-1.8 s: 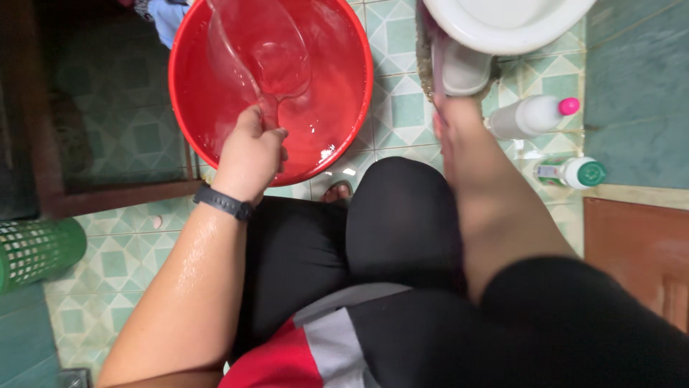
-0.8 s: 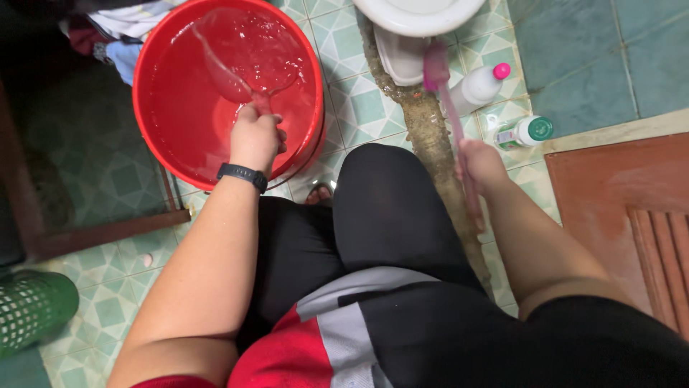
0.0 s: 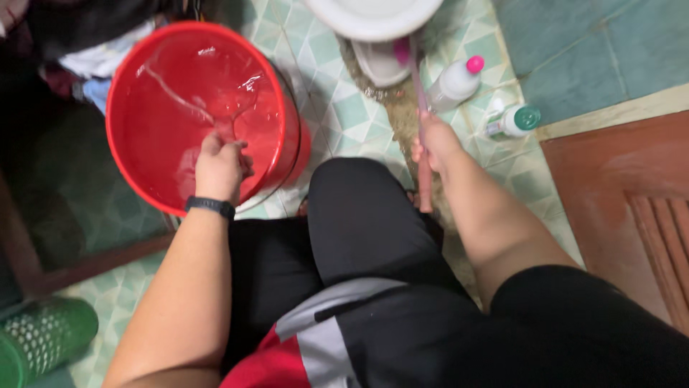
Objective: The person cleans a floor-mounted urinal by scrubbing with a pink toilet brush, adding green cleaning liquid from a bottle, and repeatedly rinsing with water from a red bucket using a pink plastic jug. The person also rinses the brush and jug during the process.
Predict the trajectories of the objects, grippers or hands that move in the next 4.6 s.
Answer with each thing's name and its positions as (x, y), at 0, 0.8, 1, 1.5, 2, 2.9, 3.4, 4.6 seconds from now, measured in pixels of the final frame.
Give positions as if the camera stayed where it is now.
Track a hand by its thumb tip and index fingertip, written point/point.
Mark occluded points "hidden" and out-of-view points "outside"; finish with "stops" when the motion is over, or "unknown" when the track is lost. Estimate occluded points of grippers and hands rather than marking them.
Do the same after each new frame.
translucent pink plastic jug: (205, 78) (206, 71) (205, 76) (206, 65) (203, 71) (217, 89) (202, 98) (211, 120)
pink toilet brush: (420, 102) (477, 93) (459, 93) (453, 71) (435, 98) (410, 114) (431, 88) (456, 128)
left hand: (238, 144)/(236, 136) (231, 138)/(234, 134) (228, 137)/(225, 130) (221, 135)/(224, 130) (228, 138)/(216, 127) (236, 147)/(237, 137) (229, 150)/(232, 144) (232, 165)/(234, 156)
right hand: (425, 118)/(416, 121) (479, 106)/(472, 114) (478, 103)/(466, 115) (449, 56)/(444, 81) (438, 114)/(432, 130) (412, 127)/(407, 141) (437, 102)/(452, 97) (455, 134)/(466, 134)

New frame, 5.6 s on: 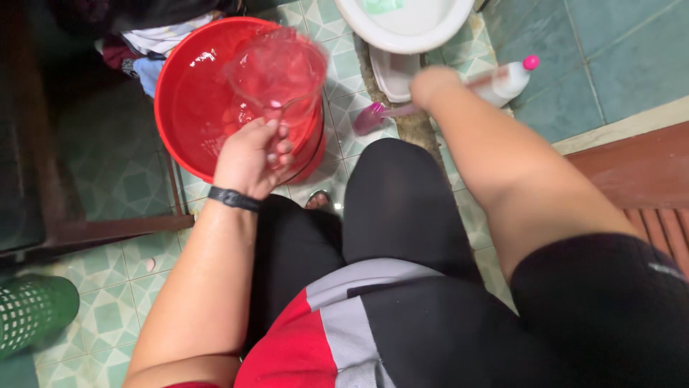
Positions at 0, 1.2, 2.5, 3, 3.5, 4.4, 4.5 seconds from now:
translucent pink plastic jug: (278, 70) outside (471, 60) (476, 56) (484, 29) outside outside
pink toilet brush: (415, 107) (494, 105) (593, 109) (579, 163) (599, 99) (531, 33) (533, 43)
left hand: (273, 121)/(277, 118) (415, 46)/(418, 53) (446, 119)/(452, 111) (448, 121)/(450, 116) (458, 102)/(460, 96) outside outside
right hand: (422, 101)/(424, 96) (527, 109)/(536, 111) (580, 147)/(591, 155) (572, 207)/(580, 223) (590, 142)/(590, 179) (527, 61)/(528, 86) (527, 60)/(528, 87)

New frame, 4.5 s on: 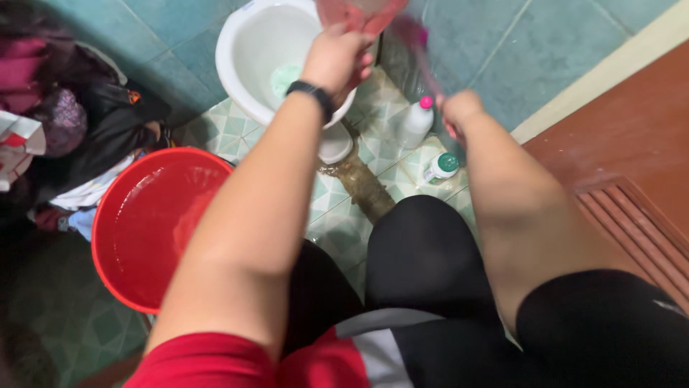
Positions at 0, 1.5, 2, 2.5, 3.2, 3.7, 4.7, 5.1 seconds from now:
translucent pink plastic jug: (361, 11) (310, 54) (328, 63) (344, 73) (376, 97) (379, 107) (315, 124) (317, 122)
pink toilet brush: (433, 84) (409, 90) (449, 92) (461, 121) (514, 225) (473, 166) (431, 168) (413, 175)
left hand: (364, 35)/(364, 27) (306, 129)/(310, 108) (317, 134)/(324, 116) (343, 142)/(347, 118) (364, 163)/(372, 146) (353, 168)/(363, 150) (283, 191)/(299, 170) (287, 186)/(301, 166)
right hand: (435, 97)/(443, 117) (409, 114)/(411, 125) (455, 124)/(467, 134) (466, 148)/(473, 169) (521, 248)/(531, 246) (482, 186)/(486, 178) (445, 189)/(442, 186) (429, 198)/(421, 187)

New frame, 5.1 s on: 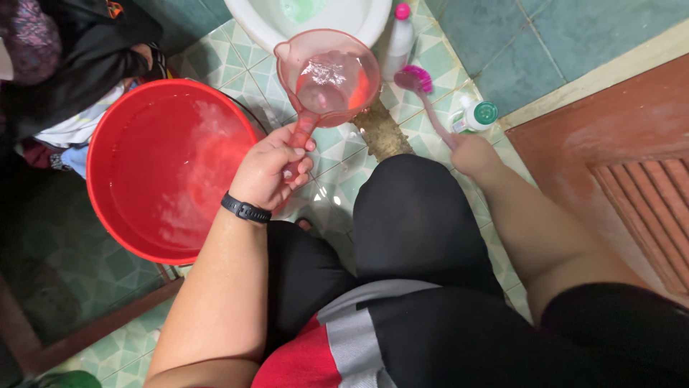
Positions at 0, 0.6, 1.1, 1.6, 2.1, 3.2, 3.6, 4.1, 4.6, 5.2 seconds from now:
translucent pink plastic jug: (328, 75) (328, 64) (352, 71) (341, 93) (389, 81) (408, 7) (404, 36) (398, 79) (416, 93) (408, 95)
pink toilet brush: (438, 126) (406, 54) (493, 210) (510, 206) (474, 123) (480, 136) (484, 94) (549, 199) (542, 177) (513, 181)
white bottle with green cap: (475, 117) (475, 117) (475, 117) (475, 117) (439, 49) (469, 66) (526, 98) stops
left hand: (299, 155)/(312, 129) (299, 151)/(313, 123) (318, 146)/(332, 116) (318, 161)/(330, 131) (367, 147)/(373, 127) (448, 49)/(444, 54) (502, 4)/(503, 10) (376, 152)/(385, 125) (387, 162)/(396, 142) (381, 170)/(390, 141)
right hand: (454, 153)/(446, 140) (420, 73)/(415, 72) (507, 241)/(513, 224) (525, 237)/(524, 220) (492, 145)/(485, 131) (492, 159)/(483, 146) (481, 124)/(483, 120) (543, 228)/(540, 236) (543, 207)/(539, 217) (518, 206)/(521, 211)

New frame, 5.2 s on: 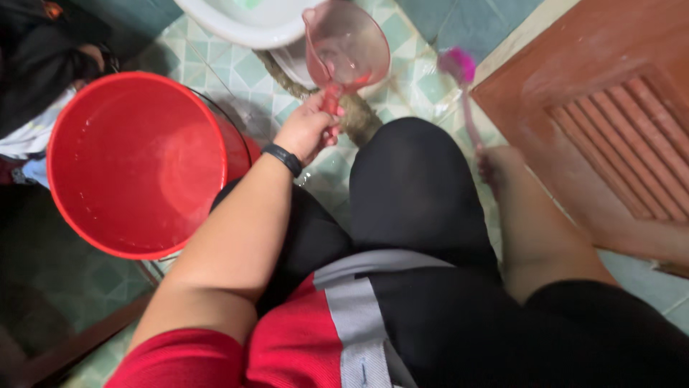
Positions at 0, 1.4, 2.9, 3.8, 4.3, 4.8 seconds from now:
translucent pink plastic jug: (348, 45) (355, 45) (350, 68) (350, 47) stops
pink toilet brush: (472, 127) (469, 127) (427, 86) (505, 63) (514, 79) (510, 66)
left hand: (336, 123)/(342, 95) (335, 126)/(344, 95) (336, 129)/(344, 114) (334, 120)/(341, 95) stops
right hand: (480, 150)/(484, 154) (475, 139)/(480, 146) (431, 104)/(425, 105) (521, 75)/(506, 83) (538, 91)/(519, 96) (530, 73)/(511, 78)

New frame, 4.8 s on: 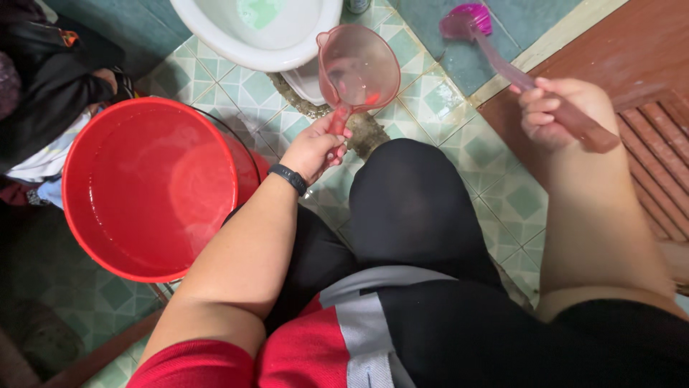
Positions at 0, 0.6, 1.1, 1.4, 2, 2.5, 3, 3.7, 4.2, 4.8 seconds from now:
translucent pink plastic jug: (358, 68) (308, 65) (122, 208) (146, 186) (142, 172) (303, 103) (483, 104) (419, 98) (436, 101) (432, 102)
pink toilet brush: (517, 78) (529, 95) (495, 114) (465, 87) (538, 170) (546, 155) (527, 126) (527, 147) (510, 134) (533, 152)
left hand: (340, 142)/(348, 114) (286, 159)/(293, 123) (162, 257)/(154, 239) (187, 235)/(171, 220) (148, 236)/(148, 216) (273, 148)/(282, 110) (474, 116)/(476, 119) (409, 110)/(416, 99) (429, 121)/(432, 110) (428, 123)/(432, 112)
right hand: (538, 85)/(519, 90) (550, 99)/(551, 105) (508, 103)/(508, 106) (485, 85)/(489, 89) (552, 161)/(554, 164) (563, 141)/(562, 144) (531, 126)/(511, 106) (539, 135)/(541, 138) (524, 124)/(523, 125) (539, 134)/(536, 130)

